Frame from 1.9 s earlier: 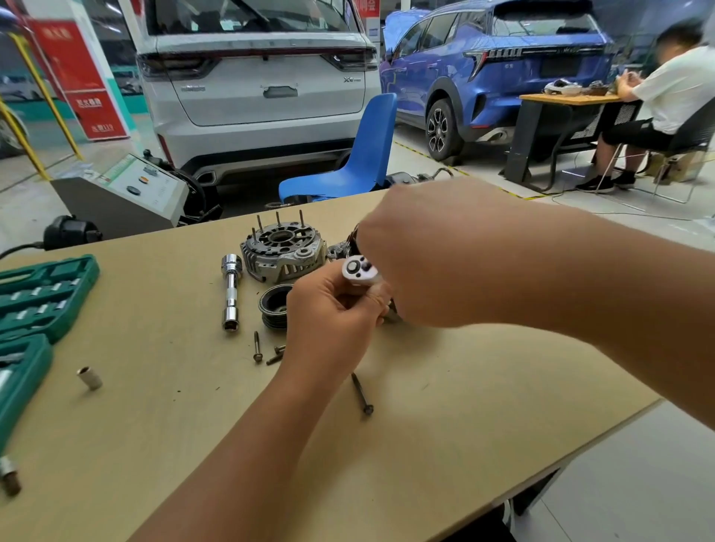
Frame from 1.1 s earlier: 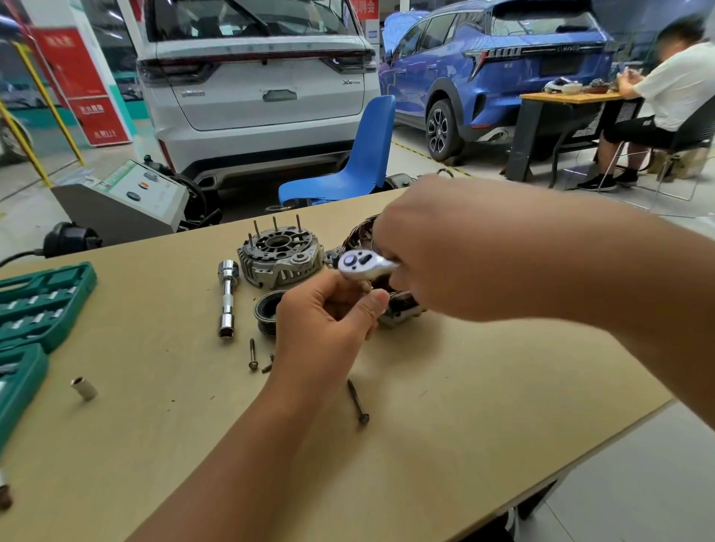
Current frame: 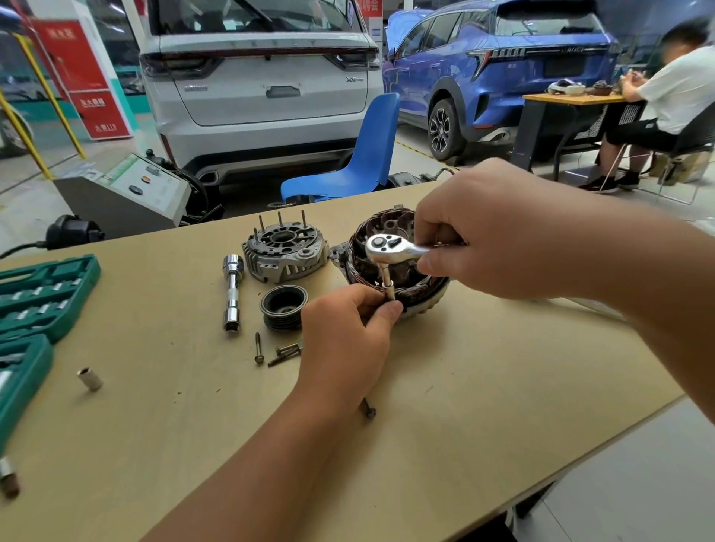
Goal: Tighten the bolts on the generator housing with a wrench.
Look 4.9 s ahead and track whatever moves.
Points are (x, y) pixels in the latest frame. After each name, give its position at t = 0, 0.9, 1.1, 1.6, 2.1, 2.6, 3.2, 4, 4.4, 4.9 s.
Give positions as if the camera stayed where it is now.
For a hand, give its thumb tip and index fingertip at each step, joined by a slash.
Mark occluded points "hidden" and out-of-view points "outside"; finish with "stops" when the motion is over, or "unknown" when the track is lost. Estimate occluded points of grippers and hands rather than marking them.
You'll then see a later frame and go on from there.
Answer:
small ratchet wrench with socket extension: (416, 253) (403, 278) (394, 260) (400, 303) (382, 269) (396, 262) (396, 271) (395, 301) (400, 284) (382, 291)
left hand: (397, 302)/(396, 297) (398, 280)/(389, 292) (395, 290)/(394, 289) (386, 297)/(399, 307) (390, 285)/(392, 290) (396, 280)/(401, 285) (390, 294)/(396, 291) (395, 295)/(394, 307) (395, 300)/(392, 299) (399, 299)/(392, 303)
right hand: (410, 257)/(423, 253) (398, 282)/(415, 278) (417, 231)/(419, 241) (394, 289)/(413, 284) (408, 262)/(420, 264) (418, 245)/(434, 248) (419, 252)/(434, 252) (408, 273)/(419, 276) (416, 268)/(429, 269) (410, 297)/(419, 296)

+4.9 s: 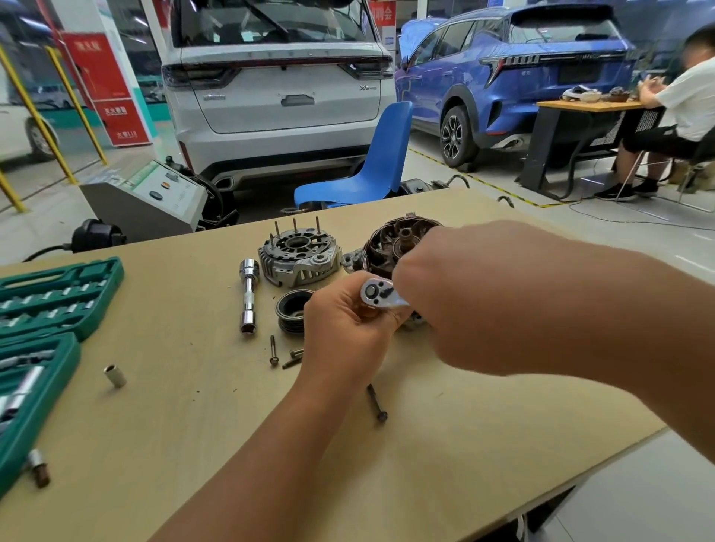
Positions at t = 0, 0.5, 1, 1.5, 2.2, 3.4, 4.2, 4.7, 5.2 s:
small ratchet wrench with socket extension: (395, 297) (409, 258) (410, 296) (393, 296) (401, 293) (404, 296) (409, 261) (432, 277) (492, 227)
generator housing with rotor and copper windings: (393, 246) (393, 246) (393, 246) (393, 246) (393, 246) (393, 246) (393, 246) (393, 246) (418, 265)
left hand: (411, 305)/(405, 308) (407, 299)/(402, 297) (403, 297)/(409, 312) (402, 301)/(401, 317) (405, 297)/(402, 315) (403, 301)/(414, 309) (410, 295)/(411, 303) (404, 298)/(398, 282) (424, 317)/(378, 258)
right hand: (422, 303)/(432, 302) (442, 233)/(450, 238) (422, 283)/(429, 281) (417, 287)/(427, 296) (419, 277)/(425, 281) (429, 288)/(435, 289) (434, 230)/(447, 240) (423, 283)/(435, 291) (455, 233)/(487, 254)

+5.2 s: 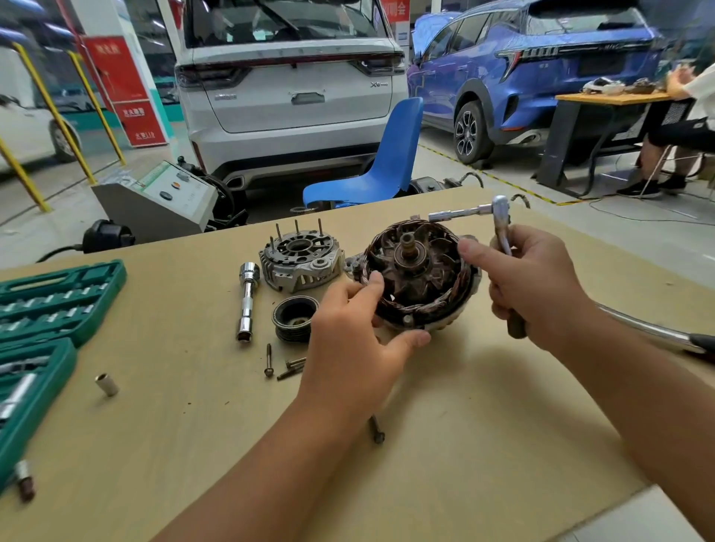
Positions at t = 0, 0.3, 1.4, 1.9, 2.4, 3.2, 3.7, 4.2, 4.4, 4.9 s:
small ratchet wrench with socket extension: (502, 232) (490, 230) (458, 203) (411, 171) hidden hidden hidden (395, 224) (416, 222) (424, 239)
generator housing with rotor and copper windings: (419, 274) (412, 264) (402, 257) (410, 266) stops
left hand: (427, 329)/(379, 265) (409, 312)/(372, 254) (390, 288)/(384, 293) (382, 279)/(383, 286) unknown
right hand: (462, 239)/(496, 261) (446, 236)/(471, 257) (435, 203)/(450, 236) (400, 167)/(420, 187) unknown

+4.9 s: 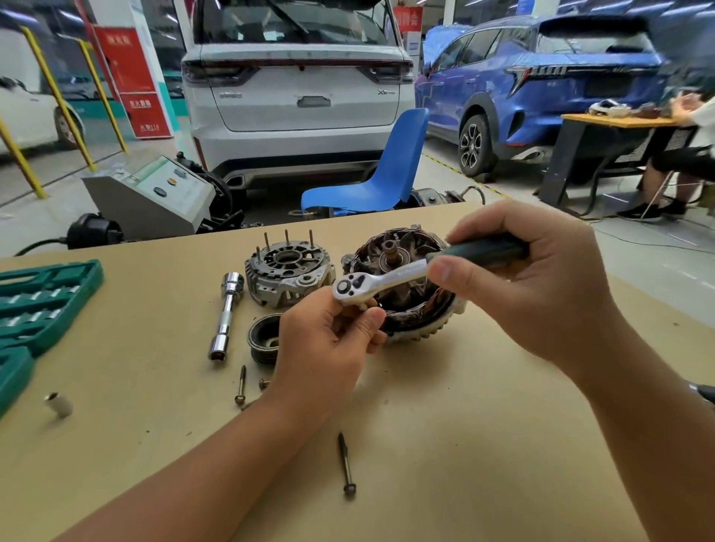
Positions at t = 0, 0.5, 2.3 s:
small ratchet wrench with socket extension: (416, 270) (363, 288) (375, 266)
right hand: (435, 260)/(449, 241) (382, 278)/(394, 279) (402, 246)/(398, 242)

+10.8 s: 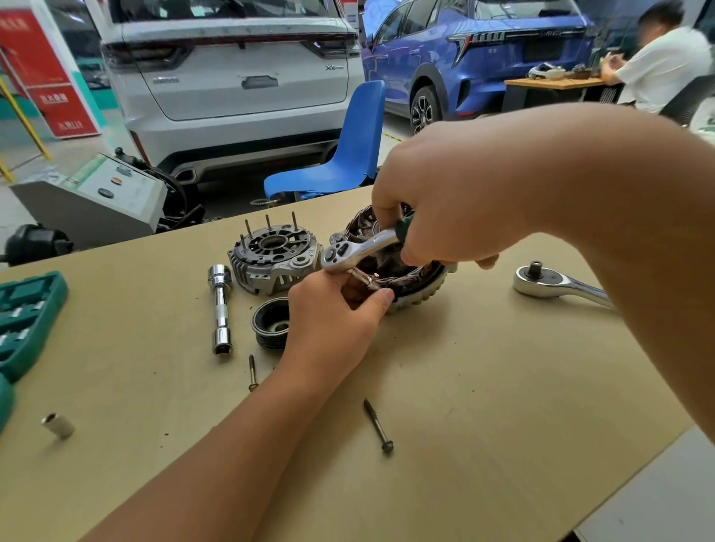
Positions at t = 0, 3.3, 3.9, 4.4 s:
left hand: (388, 287)/(377, 292) (377, 276)/(378, 276) (380, 278)/(387, 284) (376, 273)/(360, 270)

